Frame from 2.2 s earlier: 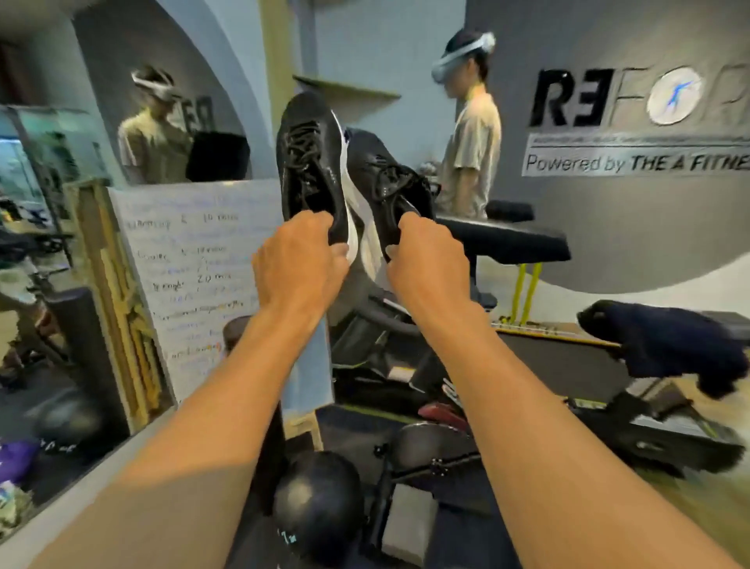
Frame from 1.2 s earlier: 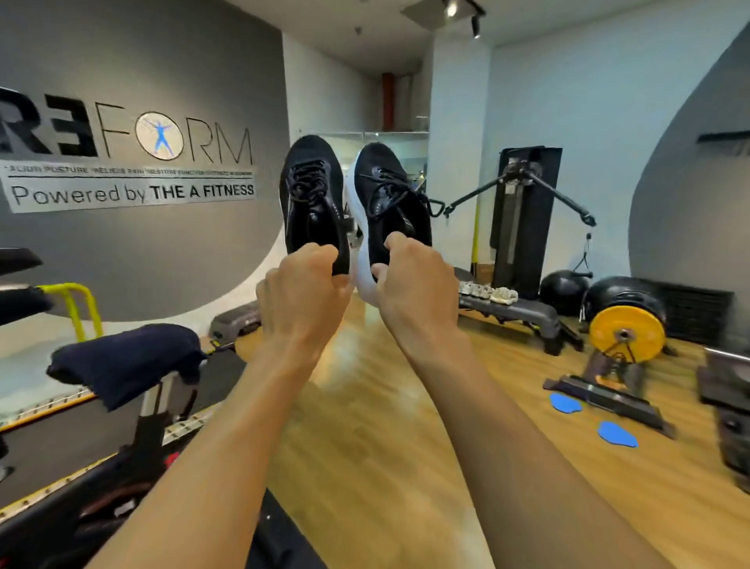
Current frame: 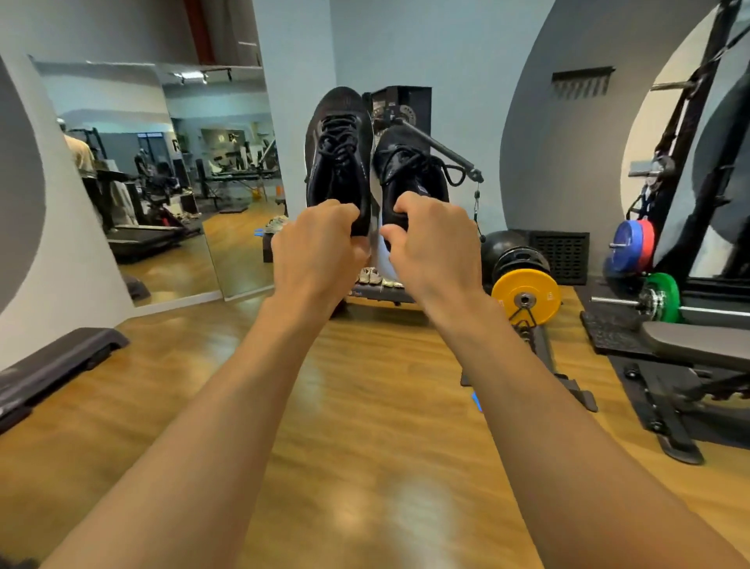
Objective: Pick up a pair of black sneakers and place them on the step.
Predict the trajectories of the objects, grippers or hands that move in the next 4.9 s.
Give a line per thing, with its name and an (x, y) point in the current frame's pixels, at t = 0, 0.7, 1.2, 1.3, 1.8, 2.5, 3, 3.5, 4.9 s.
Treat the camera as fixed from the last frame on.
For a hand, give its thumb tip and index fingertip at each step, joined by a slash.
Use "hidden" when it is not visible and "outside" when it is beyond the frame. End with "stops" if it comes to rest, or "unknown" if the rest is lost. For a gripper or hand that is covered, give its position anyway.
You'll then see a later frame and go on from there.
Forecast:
black sneaker with white sole: (340, 162) (364, 151) (386, 160) (387, 163) (398, 185) (411, 236) (415, 268) (417, 275) (401, 208)
black sneaker with white sole: (408, 191) (382, 158) (399, 165) (398, 167) (407, 187) (420, 235) (424, 266) (427, 272) (405, 207)
left hand: (367, 231)/(345, 243) (382, 181)/(375, 184) (396, 182)/(392, 183) (395, 185)/(392, 185) (404, 203)/(402, 203) (412, 245)/(410, 245) (416, 272)/(414, 273) (419, 278)/(418, 277) (391, 183)/(392, 185)
right hand: (383, 218)/(395, 217) (394, 177)/(398, 178) (402, 181)/(406, 181) (402, 183)/(405, 183) (409, 201)/(411, 202) (418, 241)/(418, 241) (422, 268)/(423, 269) (426, 276)/(424, 276) (397, 185)/(397, 184)

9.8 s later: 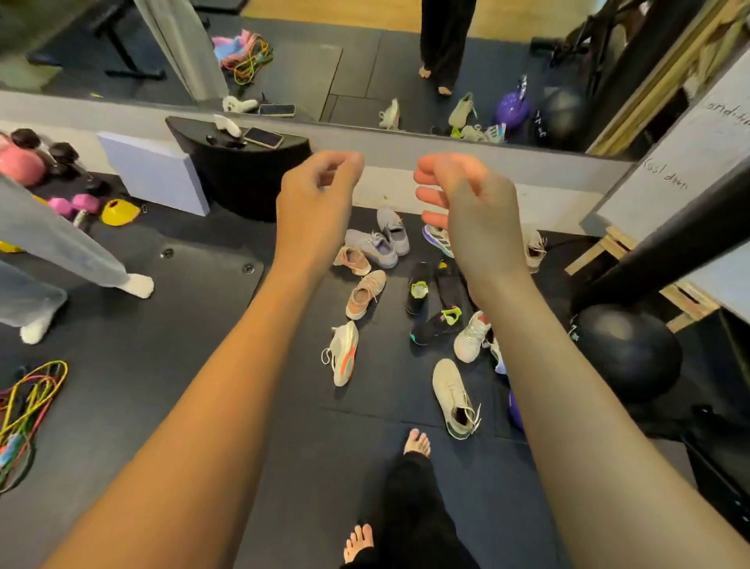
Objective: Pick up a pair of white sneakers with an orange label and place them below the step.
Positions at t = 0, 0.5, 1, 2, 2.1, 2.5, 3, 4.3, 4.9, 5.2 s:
white sneaker with orange accents: (366, 293) (366, 293) (366, 293) (335, 293) (324, 291) (320, 278) (303, 222) hidden hidden hidden
white sneaker with orange accents: (352, 259) (352, 259) (352, 259) (342, 257) (341, 257) (349, 266) (334, 222) hidden hidden hidden
left hand: (356, 154)/(365, 157) (345, 166)/(348, 169) (347, 240)/(351, 239) (334, 298)/(329, 297) (327, 295)/(323, 295) (333, 286)/(326, 285) (316, 237)/(311, 240) unknown
right hand: (438, 159)/(414, 165) (379, 147)/(370, 153) (360, 223)/(355, 223) (354, 265)/(352, 260) (354, 266)/(353, 259) (352, 275)/(355, 268) (333, 231)/(333, 230) unknown

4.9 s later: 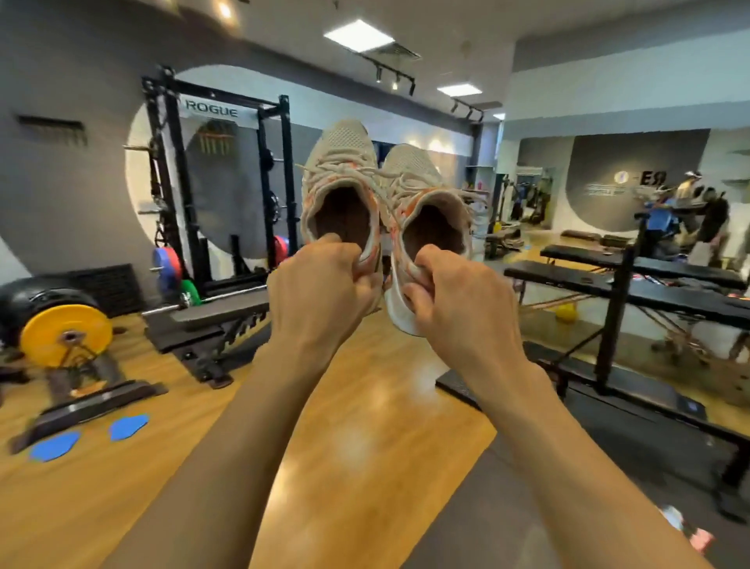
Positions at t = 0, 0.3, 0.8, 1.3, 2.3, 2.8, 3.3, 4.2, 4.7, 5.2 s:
white sneaker with orange accents: (343, 205) (192, 212) outside outside outside outside outside outside outside outside
white sneaker with orange accents: (424, 225) (265, 226) (66, 215) outside outside outside outside outside outside outside
left hand: (377, 264)/(351, 281) (225, 258)/(212, 263) (39, 248)/(19, 253) outside outside outside outside outside outside outside
right hand: (409, 279)/(425, 284) (251, 263)/(261, 264) (60, 243)/(74, 245) outside outside outside outside outside outside outside

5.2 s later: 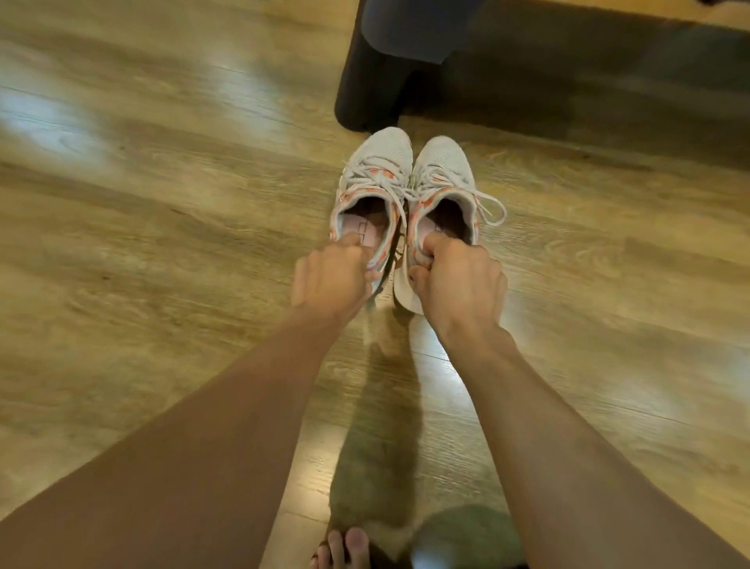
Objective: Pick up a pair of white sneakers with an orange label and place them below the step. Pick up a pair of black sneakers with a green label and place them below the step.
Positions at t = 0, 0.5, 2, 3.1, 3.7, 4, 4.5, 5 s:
white sneaker with orange accents: (371, 205) (369, 193) (498, 49) hidden hidden hidden hidden hidden
white sneaker with orange accents: (442, 215) (432, 200) (529, 80) hidden hidden hidden hidden hidden
left hand: (379, 264)/(361, 263) (363, 255)/(350, 245) (487, 99)/(463, 107) unknown
right hand: (431, 267)/(430, 263) (412, 259)/(405, 247) (508, 102)/(511, 106) unknown

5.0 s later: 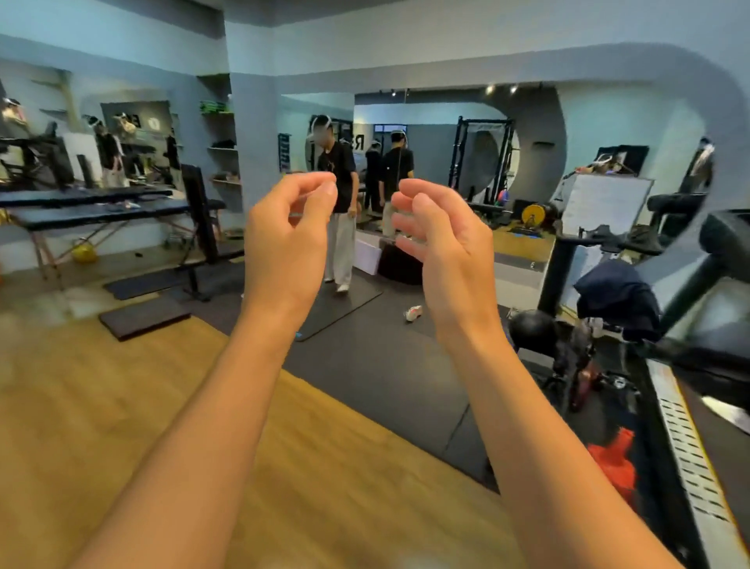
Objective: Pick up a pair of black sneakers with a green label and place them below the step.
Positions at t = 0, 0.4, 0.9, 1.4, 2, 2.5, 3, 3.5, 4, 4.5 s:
left hand: (325, 178)/(340, 170) (393, 195)/(400, 192) (411, 180)/(416, 179) (418, 180)/(422, 180) (435, 188)/(438, 188) (452, 195)/(454, 195) (467, 204)/(468, 204) (464, 232)/(466, 232) (462, 282)/(462, 282) (456, 305)/(456, 305)
right hand: (420, 199)/(398, 183) (426, 205)/(418, 197) (431, 188)/(425, 183) (431, 182)/(427, 180) (449, 189)/(446, 187) (462, 196)/(460, 196) (475, 205)/(472, 205) (469, 232)/(467, 232) (464, 280)/(462, 281) (464, 314)/(463, 313)

